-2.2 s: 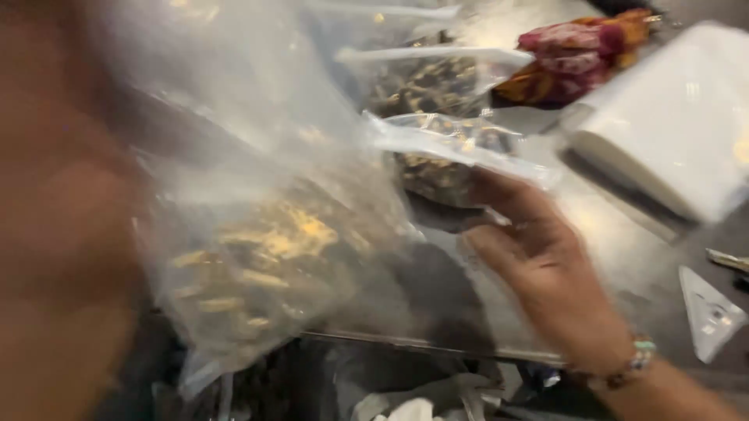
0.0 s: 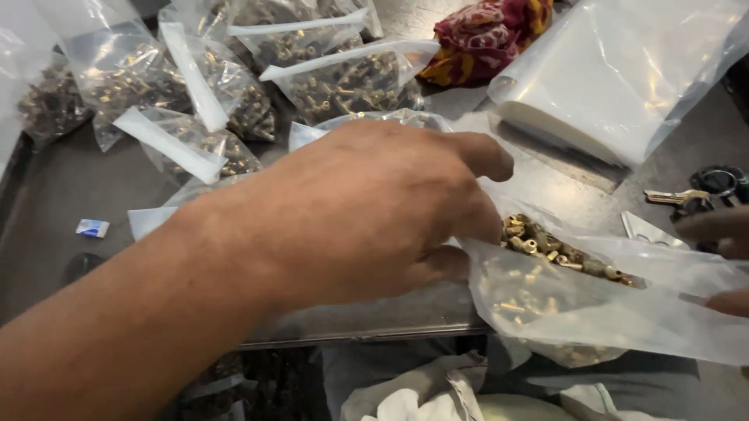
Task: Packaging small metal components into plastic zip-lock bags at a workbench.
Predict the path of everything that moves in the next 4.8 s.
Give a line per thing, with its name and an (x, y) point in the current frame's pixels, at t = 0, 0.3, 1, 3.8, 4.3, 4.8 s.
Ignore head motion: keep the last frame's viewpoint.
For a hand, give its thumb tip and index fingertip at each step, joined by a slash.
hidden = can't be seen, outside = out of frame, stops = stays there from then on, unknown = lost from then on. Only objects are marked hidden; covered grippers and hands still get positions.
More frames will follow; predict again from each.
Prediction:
clear plastic bag of brass parts: (562, 287) (564, 244) (495, 233) (485, 208) (495, 225) (493, 262)
left hand: (452, 264)/(482, 247) (427, 229)/(382, 206) (361, 228)/(377, 225) (363, 99)/(393, 122) (343, 164)/(370, 167) (373, 206)/(371, 195)

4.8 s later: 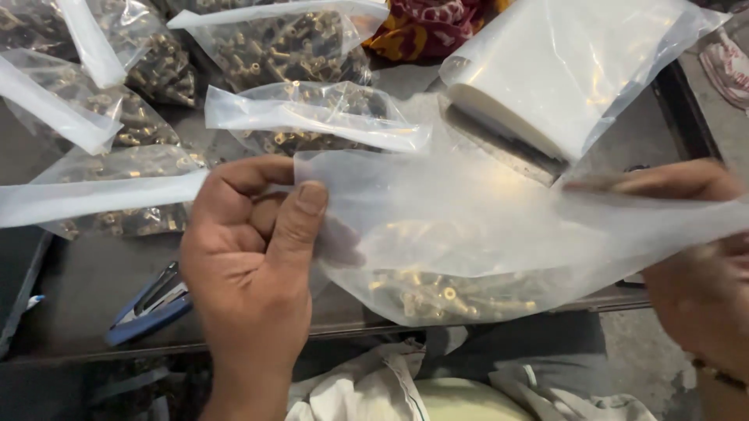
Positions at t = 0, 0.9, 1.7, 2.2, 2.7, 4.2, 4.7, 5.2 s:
clear plastic bag of brass parts: (451, 257) (476, 255) (483, 264) (472, 264) (473, 266) (425, 286) stops
blue stapler: (150, 306) (150, 306) (150, 306) (150, 306) (150, 306) (162, 290) (363, 352) hidden
left hand: (313, 191)/(311, 177) (362, 251)/(371, 212) (396, 254)/(382, 229) (373, 218)/(382, 193) (380, 231)/(378, 207) (199, 297)/(143, 263) (365, 365)/(371, 270) (377, 310)/(374, 306)
right hand: (695, 221)/(672, 200) (622, 221)/(602, 186) (599, 235)/(617, 211) (538, 196)/(533, 199) (516, 217)/(513, 207) (463, 308)/(455, 283) (467, 314)/(458, 283) (472, 315)/(471, 287)

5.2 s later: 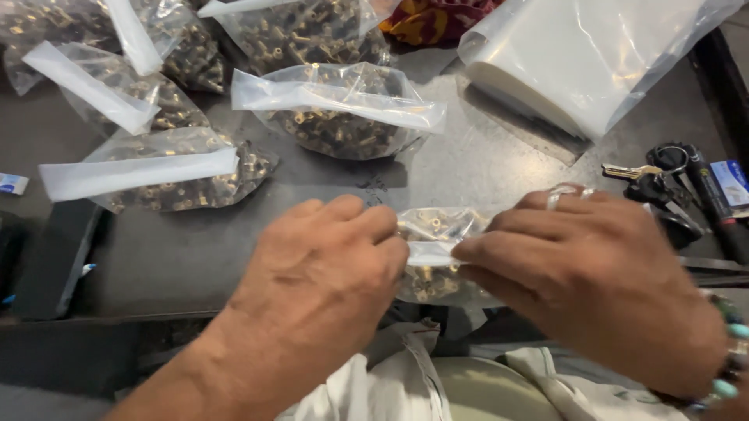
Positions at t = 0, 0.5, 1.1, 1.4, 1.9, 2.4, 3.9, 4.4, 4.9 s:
clear plastic bag of brass parts: (439, 255) (513, 245) (554, 247) (557, 248) (420, 244) (490, 259) (355, 239) (334, 229) (306, 214)
clear plastic bag of brass parts: (47, 23) (47, 23) (47, 23) (47, 23) (47, 23) (47, 23) (47, 23) (69, 35) (6, 0)
blue stapler: hidden hidden hidden hidden hidden (376, 290) (149, 273) stops
left hand: (386, 275)/(383, 271) (458, 266)/(466, 258) (513, 259)/(518, 250) (527, 262)/(524, 249) (585, 267)/(579, 255) (424, 290)/(358, 218) (30, 61)/outside outside/(14, 2) outside
right hand: (479, 284)/(479, 257) (532, 267)/(530, 238) (592, 251)/(593, 224) (609, 256)/(611, 222) (628, 256)/(621, 241) (560, 325)/(599, 204) (426, 249)/(418, 196) unknown

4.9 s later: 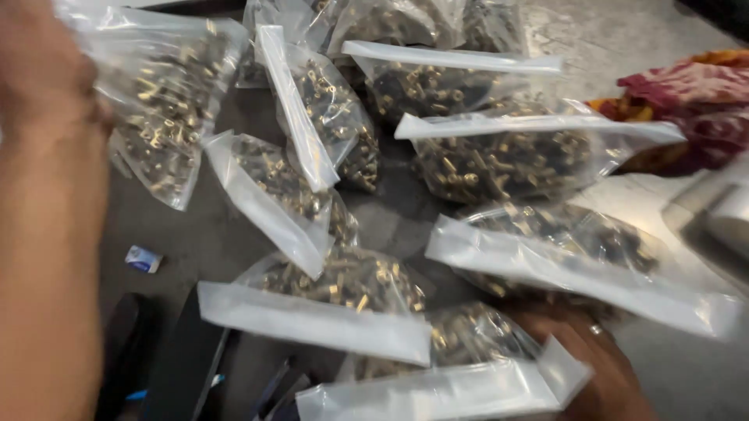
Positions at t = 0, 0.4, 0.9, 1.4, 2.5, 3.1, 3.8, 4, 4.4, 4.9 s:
clear plastic bag of brass parts: (164, 99) (394, 406) outside outside outside outside outside outside outside outside

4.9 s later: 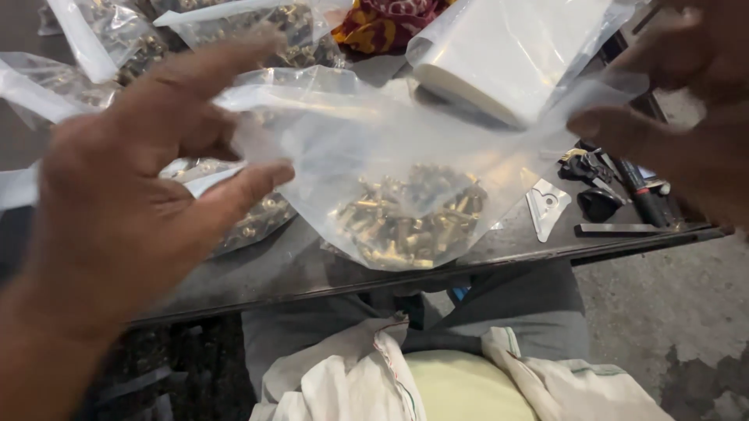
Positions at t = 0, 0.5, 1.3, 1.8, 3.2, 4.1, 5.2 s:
clear plastic bag of brass parts: (404, 199) (411, 229) (412, 201) (412, 215) (412, 221) (427, 227) (421, 238)
left hand: (291, 193)/(283, 160) (292, 192)/(301, 188) (253, 156)/(257, 147) (275, 204)/(270, 185) (334, 256)/(336, 184) (362, 243)/(368, 204) (314, 216)/(325, 204)
right hand: (577, 122)/(586, 85) (586, 162)/(552, 160) (618, 103)/(594, 111) (641, 172)/(633, 173) (544, 201)/(529, 149) (534, 220)/(539, 185) (481, 196)/(479, 191)

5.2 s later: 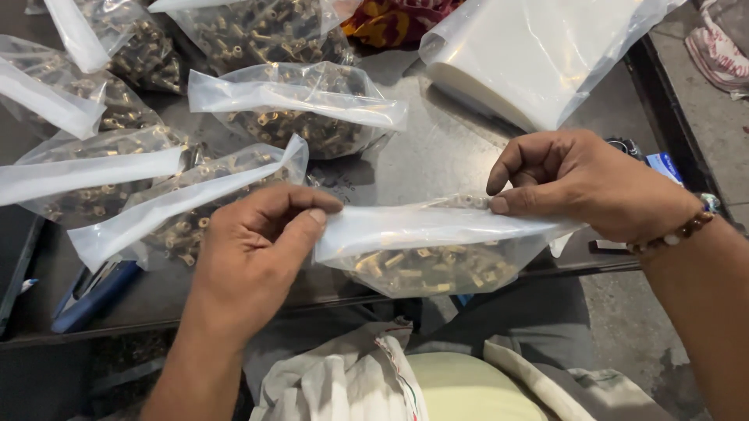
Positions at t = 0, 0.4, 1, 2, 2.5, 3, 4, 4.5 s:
clear plastic bag of brass parts: (435, 246) (448, 247) (440, 249) (401, 250) (402, 252) (424, 250) (487, 233) (507, 233)
blue stapler: (96, 294) (96, 294) (96, 294) (80, 265) (241, 311) (331, 289) (465, 255) (501, 246)
left hand: (324, 220)/(335, 207) (399, 263)/(395, 224) (370, 267)/(369, 258) (117, 261)/(63, 245) (281, 313)/(223, 218) (371, 277)/(365, 261) (448, 267)/(446, 237) (495, 268)/(476, 232)
right hand: (499, 202)/(496, 195) (504, 210)/(498, 207) (487, 243)/(479, 224) (436, 252)/(426, 232) (437, 257)/(428, 237) (442, 262)/(430, 239) (550, 236)/(549, 203) (545, 223)/(551, 199)

